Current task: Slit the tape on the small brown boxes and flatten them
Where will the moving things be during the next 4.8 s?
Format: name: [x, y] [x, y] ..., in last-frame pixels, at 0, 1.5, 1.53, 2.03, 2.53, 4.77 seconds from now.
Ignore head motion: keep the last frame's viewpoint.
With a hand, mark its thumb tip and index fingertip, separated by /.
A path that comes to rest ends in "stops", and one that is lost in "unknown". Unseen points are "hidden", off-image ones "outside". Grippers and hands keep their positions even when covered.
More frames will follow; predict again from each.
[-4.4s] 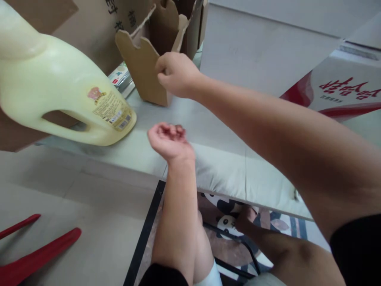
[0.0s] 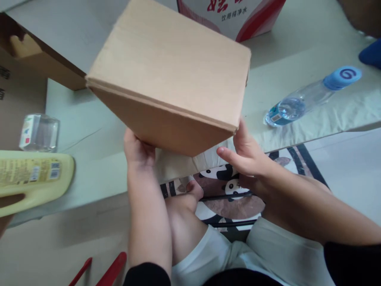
small brown cardboard box: [173, 79] [188, 137] [188, 137] [196, 126] [199, 124] [207, 114]
white utility knife: hidden [243, 122] [244, 122] [276, 151] [274, 150] hidden
left hand: [136, 118]/[143, 114] [151, 117]/[148, 111] [151, 117]/[147, 112] [148, 112]/[149, 110] [154, 115]/[153, 107] [141, 113]/[155, 114]
right hand: [217, 152]/[215, 106] [251, 133]/[241, 118] [253, 132]/[241, 119] [281, 166]/[270, 151] [288, 145]/[268, 146] [232, 151]/[240, 126]

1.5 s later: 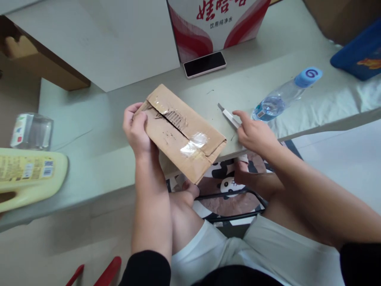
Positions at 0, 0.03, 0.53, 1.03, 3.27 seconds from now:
small brown cardboard box: [182, 133] [182, 133] [189, 123] [191, 122] [197, 111]
white utility knife: [232, 119] [233, 120] [253, 137] [253, 138] hidden
left hand: [145, 113]/[142, 108] [145, 113]/[142, 109] [142, 108]/[143, 107] [148, 112]/[147, 104] [135, 109]/[149, 110]
right hand: [239, 129]/[231, 116] [241, 128]/[231, 117] [256, 150]/[246, 136] [262, 132]/[247, 134] [222, 144]/[229, 122]

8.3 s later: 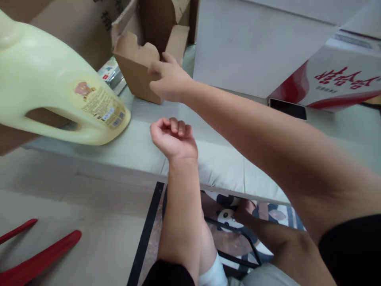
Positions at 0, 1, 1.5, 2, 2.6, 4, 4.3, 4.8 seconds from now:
small brown cardboard box: [146, 60] [270, 150] [250, 144] [262, 149] [257, 157] [275, 110] [276, 132] [245, 150]
right hand: [155, 83]/[150, 76] [342, 174]/[343, 177] [359, 193]/[365, 182] [343, 187]/outside [368, 203]/[336, 180] [342, 192]/[331, 156] [365, 187]/[339, 165] [349, 185]/[316, 161]

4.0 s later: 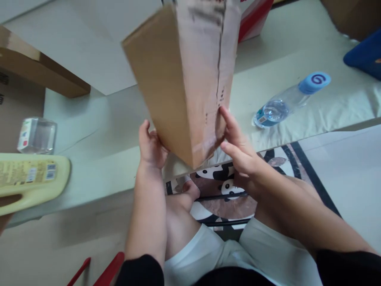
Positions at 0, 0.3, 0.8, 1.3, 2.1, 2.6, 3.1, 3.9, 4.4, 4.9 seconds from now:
small brown cardboard box: [188, 79] [203, 100] [185, 133] [191, 133] [193, 129] [193, 128] [189, 129] [187, 129] [167, 145] [196, 124]
white utility knife: [222, 109] [222, 109] [222, 109] [220, 119] [231, 138] [248, 166] [246, 167] [227, 121] stops
left hand: [150, 117]/[171, 123] [188, 139]/[192, 149] [151, 121]/[142, 108] [151, 123]/[152, 112] [150, 121]/[152, 112] [150, 123]/[153, 113] [150, 121]/[153, 114] [141, 116]/[141, 107] [102, 131]/[123, 144] [104, 122]/[140, 132]
right hand: [218, 148]/[211, 112] [243, 130]/[230, 114] [231, 134]/[207, 122] [225, 130]/[223, 113] unknown

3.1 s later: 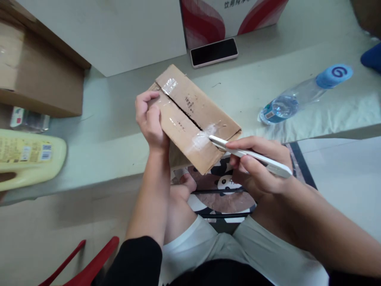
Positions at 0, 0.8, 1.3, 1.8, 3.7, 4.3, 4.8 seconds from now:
small brown cardboard box: [192, 119] [190, 119] [168, 133] [201, 113] [183, 106] [252, 11] outside
white utility knife: [253, 157] [233, 113] stops
left hand: [153, 104]/[157, 98] [144, 98]/[144, 88] [100, 111]/[122, 128] [103, 99]/[142, 115] [88, 103]/[102, 92] [100, 108]/[113, 106] [111, 89]/[131, 99]
right hand: [241, 160]/[228, 152] [230, 139]/[227, 121] [220, 142]/[215, 137] [227, 150]/[232, 112] [247, 129]/[245, 132] unknown

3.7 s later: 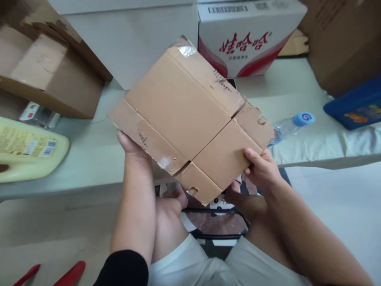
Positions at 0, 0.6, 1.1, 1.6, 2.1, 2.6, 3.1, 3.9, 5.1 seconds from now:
small brown cardboard box: [193, 123] [250, 67] [299, 19] [299, 19] [299, 19] [299, 19] [299, 19] hidden hidden
small brown cardboard box: [57, 79] [57, 79] [57, 79] [57, 79] [60, 80] [148, 119] [190, 138] [207, 145] [197, 92]
left hand: [116, 111]/[131, 104] [122, 116]/[136, 116] [137, 103]/[152, 112] [80, 119]/[97, 126] [56, 131]/[71, 135] outside [101, 113]/[133, 107] [178, 122]/[177, 108] [179, 115]/[196, 125]

